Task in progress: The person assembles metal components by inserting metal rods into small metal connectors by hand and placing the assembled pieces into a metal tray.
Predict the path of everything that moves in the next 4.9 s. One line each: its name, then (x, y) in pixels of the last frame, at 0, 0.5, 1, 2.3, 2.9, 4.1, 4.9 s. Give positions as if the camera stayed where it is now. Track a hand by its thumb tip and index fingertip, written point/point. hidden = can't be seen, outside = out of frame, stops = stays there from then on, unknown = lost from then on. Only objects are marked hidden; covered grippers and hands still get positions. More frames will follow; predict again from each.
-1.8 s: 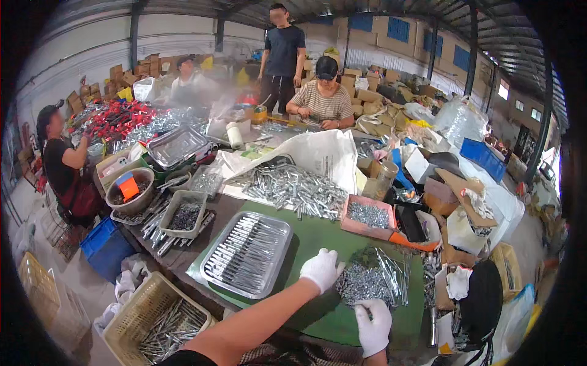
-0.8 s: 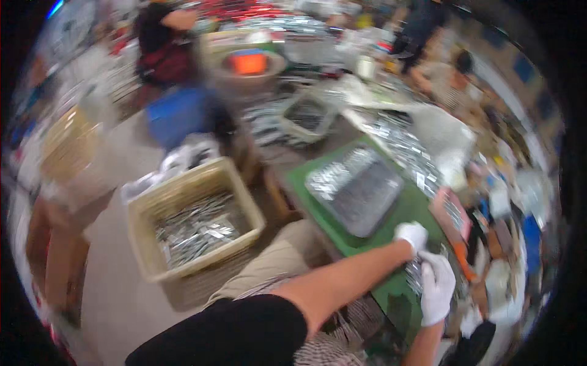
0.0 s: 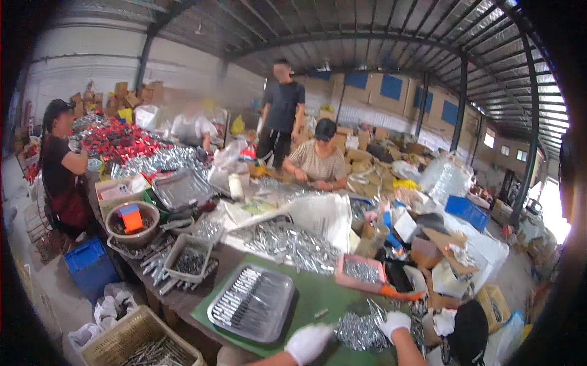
thin metal rod: hidden hidden (368, 351) (359, 353) (356, 352) outside outside
left hand: (325, 337)/(328, 332) (330, 353)/(331, 348) (330, 362)/(332, 356) outside/(338, 362) stops
right hand: (378, 324)/(388, 322) (396, 315)/(399, 316) (370, 355)/(370, 351) (365, 360)/(364, 356) (363, 359)/(362, 355) outside/(367, 365) outside

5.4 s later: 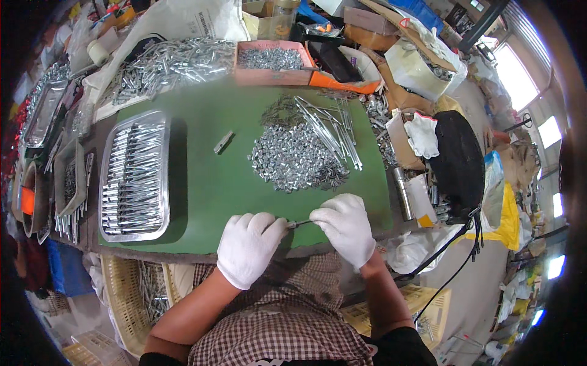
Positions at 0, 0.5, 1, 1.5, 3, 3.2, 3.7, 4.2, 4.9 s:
cylindrical steel tapping tool: (402, 192) (402, 192) (402, 192) (402, 192) (315, 233) (309, 239) (392, 203) hidden hidden
small metal connector: (291, 225) (294, 225) (293, 222) hidden (293, 219) (294, 220) (297, 221) (212, 197) (119, 162)
thin metal rod: (305, 221) (313, 220) (307, 221) hidden (325, 209) (322, 212) (318, 210) (237, 186) (144, 154)
left hand: (279, 235)/(283, 226) (284, 235)/(285, 227) (283, 234)/(283, 227) (281, 235)/(279, 234) (285, 232)/(284, 223) (284, 232)/(283, 223) (292, 230)/(292, 221) (200, 206)/(200, 197) (128, 164)/(124, 161)
right hand: (319, 222)/(315, 218) (325, 195)/(324, 190) (301, 226)/(299, 216) (293, 227)/(294, 226) (320, 257)/(325, 221) (314, 256)/(325, 219) (382, 220)/(401, 195) (360, 156)/(369, 150) (375, 153)/(376, 145)

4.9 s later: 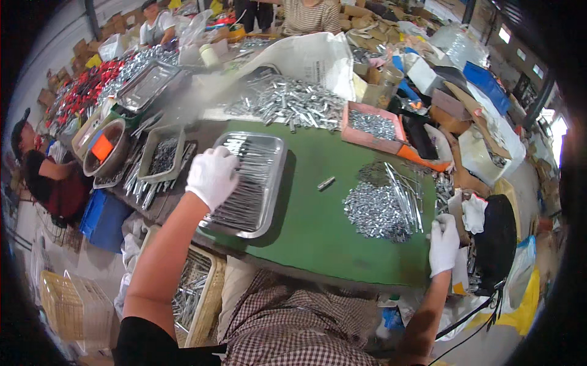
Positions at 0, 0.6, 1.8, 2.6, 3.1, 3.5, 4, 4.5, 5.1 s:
cylindrical steel tapping tool: hidden (448, 267) (448, 267) (448, 267) (450, 260) (385, 280) (447, 264) (450, 267) (450, 267)
small metal connector: (326, 184) hidden (364, 266) (361, 265) (366, 266) (363, 267) (368, 267) (299, 223) (226, 170)
thin metal rod: (428, 229) (392, 260) (379, 265) (382, 265) (384, 265) (372, 267) (381, 264) (319, 222) (250, 174)
left hand: (235, 170)/(233, 165) (330, 203)/(334, 198) (352, 270)/(355, 267) (353, 273)/(350, 267) (356, 271)/(354, 267) (352, 271)/(350, 266) (357, 273)/(363, 265) (255, 184)/(254, 180) (229, 174)/(227, 173)
right hand: (435, 224)/(438, 218) (394, 267)/(394, 256) (395, 248)/(395, 246) (366, 267)/(366, 257) (442, 271)/(459, 253) (368, 295)/(386, 267) (440, 275)/(456, 261) (423, 226)/(430, 223) (431, 225)/(436, 225)

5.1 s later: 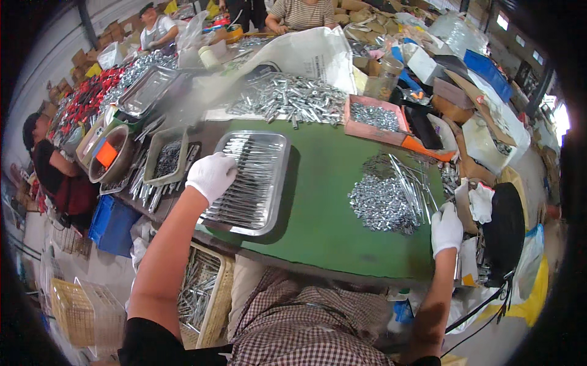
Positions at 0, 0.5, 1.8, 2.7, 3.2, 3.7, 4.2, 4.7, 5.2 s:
handful of metal connectors: hidden (315, 105) (329, 177) (320, 183) stops
thin metal rod: (435, 207) hidden hidden hidden (393, 261) (387, 262) (385, 262) (391, 260) (386, 259)
left hand: (232, 173)/(231, 172) (329, 119)/(325, 109) (341, 184)/(342, 166) (381, 260)/(388, 251) (366, 259)/(367, 256) (365, 261)/(368, 254) stops
right hand: (437, 214)/(442, 213) (395, 252)/(399, 246) (403, 248)/(404, 242) (390, 265)/(390, 258) (405, 267)/(404, 261) (397, 266)/(396, 261) (394, 264)/(392, 261) (401, 234)/(401, 234) (385, 262)/(384, 254)

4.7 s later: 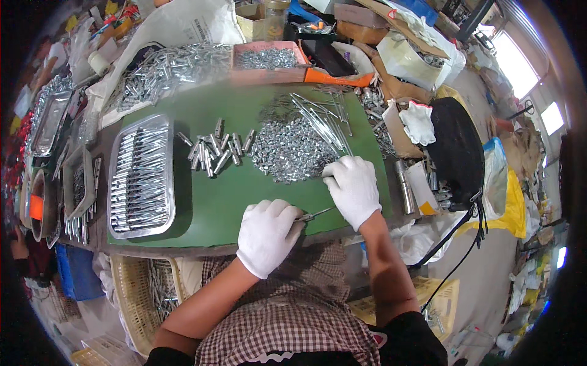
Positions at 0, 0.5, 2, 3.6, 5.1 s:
small metal connector: (305, 218) (303, 216) (309, 215) (121, 158) hidden
thin metal rod: (323, 211) (316, 212) (330, 210) (144, 147) hidden
thin metal rod: hidden hidden hidden (355, 130) (312, 212)
left hand: (298, 223)/(296, 218) (298, 224)/(293, 218) (304, 223)/(306, 212) (123, 159)/(121, 154) (287, 220)/(289, 212)
right hand: (327, 178)/(328, 178) (315, 216)/(311, 208) (390, 205)/(407, 185) (359, 144)/(365, 143) (322, 212)/(320, 208)

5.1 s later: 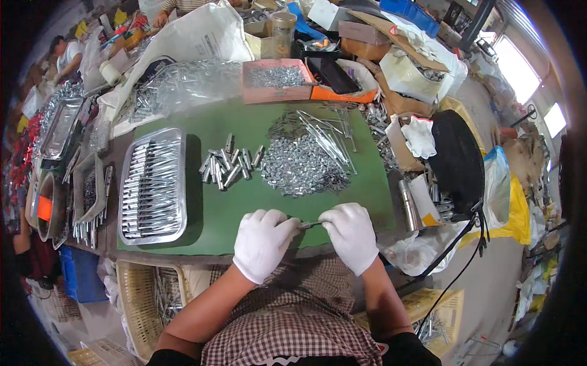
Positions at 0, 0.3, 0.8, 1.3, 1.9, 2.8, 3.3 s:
thin metal rod: (317, 223) (308, 219) (324, 217) (318, 214) (326, 213) (339, 212) (316, 219)
left hand: (293, 231)/(296, 224) (289, 228)/(289, 224) (304, 230)/(301, 228) (301, 229)/(300, 226) (287, 233)/(285, 229) (284, 232)/(281, 231) (293, 230)/(296, 219)
right hand: (327, 224)/(325, 219) (319, 220)/(317, 216) (340, 187)/(341, 184) (314, 219)/(312, 211) (300, 231)/(299, 221) (294, 226)/(295, 225) (322, 215)/(314, 201)

